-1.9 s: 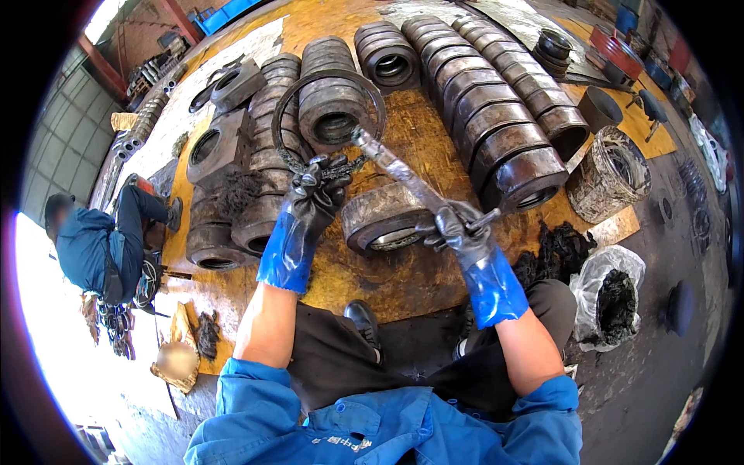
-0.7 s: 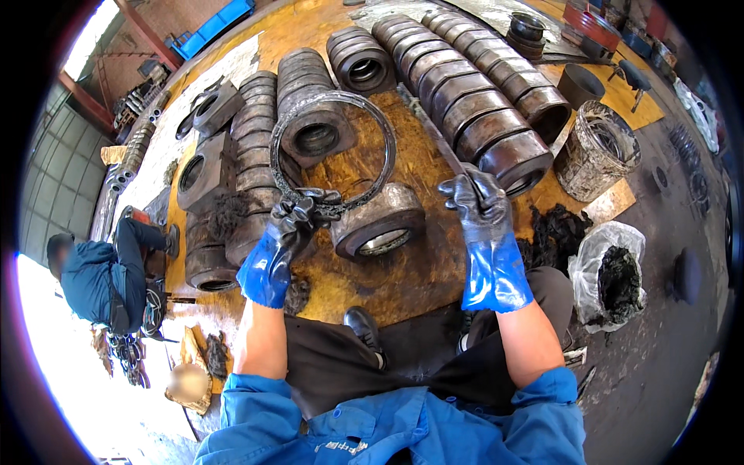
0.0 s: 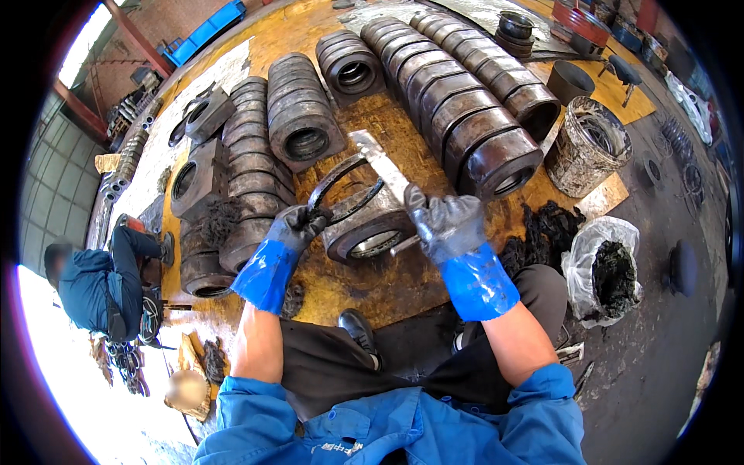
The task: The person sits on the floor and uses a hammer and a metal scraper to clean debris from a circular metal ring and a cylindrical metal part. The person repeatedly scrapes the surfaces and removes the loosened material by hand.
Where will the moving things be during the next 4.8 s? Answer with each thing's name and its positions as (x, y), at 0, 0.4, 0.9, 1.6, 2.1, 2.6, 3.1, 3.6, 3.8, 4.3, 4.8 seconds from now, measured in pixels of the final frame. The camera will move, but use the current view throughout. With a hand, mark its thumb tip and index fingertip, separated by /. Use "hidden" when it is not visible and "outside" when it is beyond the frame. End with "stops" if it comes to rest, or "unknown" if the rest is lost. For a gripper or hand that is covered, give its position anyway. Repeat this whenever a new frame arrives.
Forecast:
thin metal ring: (346, 188) (335, 170) (356, 180) (352, 171) (348, 179) (399, 178) (413, 177) (314, 143) (287, 133) (285, 133) (294, 139)
flat metal scraper with T-handle: (392, 183) (427, 155) (372, 186) (407, 183) (382, 190) (392, 183) (394, 184) (377, 192) (361, 204) (361, 203) (378, 182)
left hand: (322, 222)/(326, 215) (317, 210)/(320, 202) (332, 214)/(336, 208) (331, 211)/(337, 202) (329, 233)/(331, 214) (356, 190)/(352, 181) (394, 204)/(380, 208) (313, 181)/(319, 179) (299, 175)/(305, 168) (296, 175)/(304, 166) (296, 182)/(304, 175)
right hand: (432, 210)/(418, 190) (445, 187)/(438, 183) (398, 211)/(392, 208) (423, 196)/(412, 194) (406, 210)/(399, 203) (410, 205)/(400, 199) (409, 206)/(405, 198) (404, 232)/(404, 214) (388, 243)/(384, 219) (389, 243)/(382, 215) (416, 216)/(404, 199)

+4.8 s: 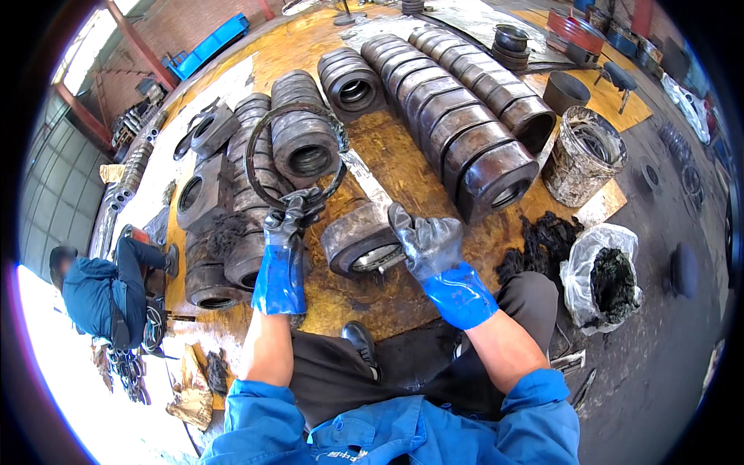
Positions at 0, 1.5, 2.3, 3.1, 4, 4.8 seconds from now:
thin metal ring: (296, 157) (353, 183) (358, 200) (283, 163) (328, 178) (333, 183)
flat metal scraper with T-handle: (375, 198) (397, 193) (372, 187) (350, 234) (392, 195) (371, 209)
left hand: (298, 198)/(306, 192) (348, 222)/(350, 218) (347, 230)/(352, 227) (303, 203)/(306, 193) (319, 219)/(326, 216) (322, 215)/(326, 211)
right hand: (411, 230)/(399, 213) (400, 228)/(400, 202) (402, 222)/(394, 201) (381, 266)/(370, 245) (425, 229)/(408, 204) unknown

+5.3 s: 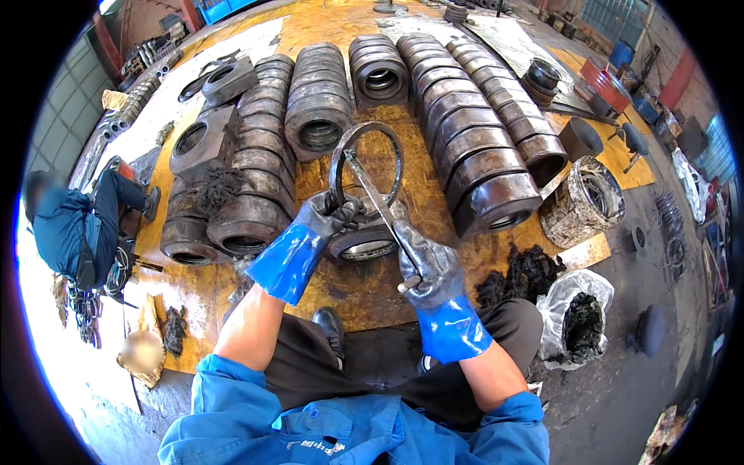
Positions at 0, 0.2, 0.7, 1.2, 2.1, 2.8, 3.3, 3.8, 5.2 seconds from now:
thin metal ring: (366, 172) (368, 174) (354, 153) (301, 148) (320, 161) (323, 164) (336, 164) stops
flat metal scraper with T-handle: (380, 209) (389, 204) (549, 168) (575, 349) (544, 393) (542, 358) (573, 347) (573, 351) (578, 361)
left hand: (353, 206)/(357, 206) (356, 209)/(359, 208) (340, 185)/(345, 183) (282, 176)/(289, 169) (300, 186)/(309, 180) (292, 196)/(303, 191) (299, 199)/(310, 192) (296, 202)/(309, 196) (285, 211)/(299, 205)
right hand: (398, 255)/(403, 226) (405, 253)/(410, 221) (545, 211)/(544, 192) (574, 362)/(567, 354) (547, 409)/(539, 402) (531, 375)/(534, 371) (571, 358)/(562, 358) (577, 357)/(568, 363) (584, 373)/(577, 368)

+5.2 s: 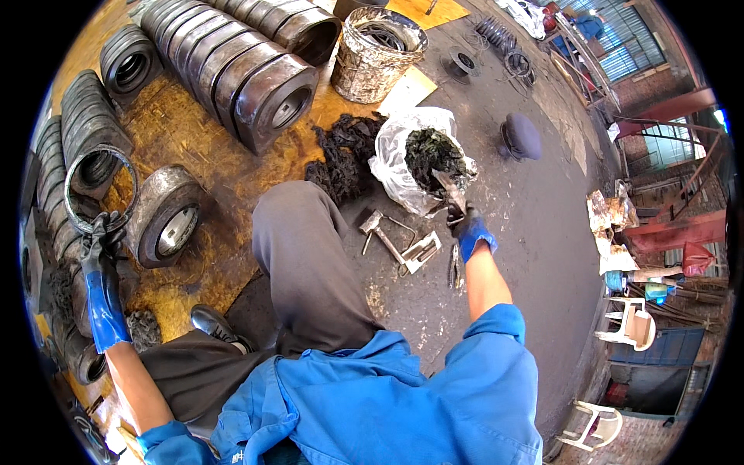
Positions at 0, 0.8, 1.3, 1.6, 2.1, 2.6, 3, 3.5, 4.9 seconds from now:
thin metal ring: (101, 189) (103, 188) (90, 185) (94, 161) (113, 181) (122, 188) (96, 168) (123, 176) (160, 184)
flat metal scraper with T-handle: (452, 195) (472, 236) (452, 165) (252, 80) (142, 126) (119, 164) (157, 144) (140, 149) (146, 170)
left hand: (88, 266)/(97, 249) (95, 246)/(103, 233) (102, 213)/(108, 207) (93, 213)/(101, 205) (116, 228)/(119, 222) (118, 228)/(121, 228) (89, 224)/(97, 211) (113, 220)/(131, 210) (141, 209)/(146, 207)
right hand: (467, 202)/(456, 202) (482, 250)/(469, 247) (470, 139)/(451, 138) (261, 64)/(235, 82) (158, 129)/(156, 140) (153, 156)/(147, 153) (195, 122)/(187, 141) (179, 132)/(171, 147) (174, 152)/(172, 169)

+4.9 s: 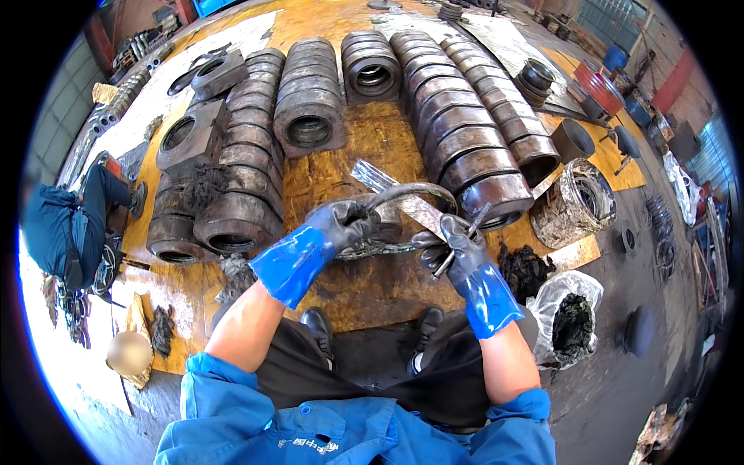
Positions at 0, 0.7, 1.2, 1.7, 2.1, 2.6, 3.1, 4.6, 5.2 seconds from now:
thin metal ring: (401, 219) (348, 213) (347, 219) (343, 222) (346, 226) (343, 210) (333, 174) (298, 115) (290, 120)
flat metal scraper with T-handle: (407, 203) (383, 220) (379, 227) (377, 229) (382, 226) (413, 206) (408, 197) (448, 158) (579, 341)
left hand: (373, 223)/(373, 223) (330, 204)/(329, 209) (329, 212)/(331, 215) (330, 214)/(330, 220) (331, 217)/(329, 225) (333, 206)/(326, 214) (319, 188)/(314, 197) (282, 148)/(286, 139) (268, 167)/(276, 159)
right hand: (446, 215)/(427, 221) (439, 256)/(419, 237) (432, 261)/(413, 241) (429, 261)/(409, 242) (434, 252)/(415, 237) (447, 235)/(440, 213) (428, 222)/(422, 217) (488, 192)/(465, 190) (584, 345)/(577, 346)

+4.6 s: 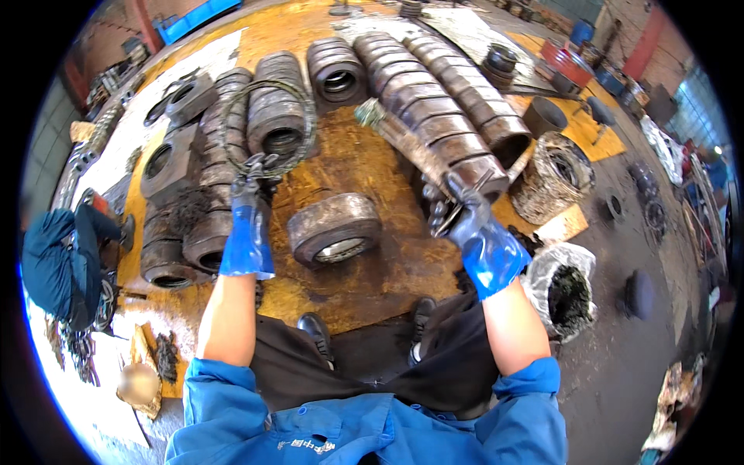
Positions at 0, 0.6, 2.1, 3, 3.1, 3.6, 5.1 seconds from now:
thin metal ring: (266, 129) (260, 135) (280, 130) (279, 131) (298, 140) (319, 184) (350, 178)
flat metal scraper with T-handle: (409, 148) (577, 310) (548, 363) (393, 148) (377, 158) (348, 151) (352, 191)
left hand: (255, 163)/(258, 154) (244, 182)/(251, 174) (254, 189)/(262, 178) (267, 173)/(271, 162) (277, 182)/(282, 174) (292, 208)/(294, 203) (312, 208)/(308, 187)
right hand: (453, 174)/(430, 176) (583, 313)/(575, 315) (554, 363)/(548, 359) (440, 161)/(418, 163) (408, 169)/(381, 172) (378, 179)/(363, 182) (371, 210)/(367, 204)

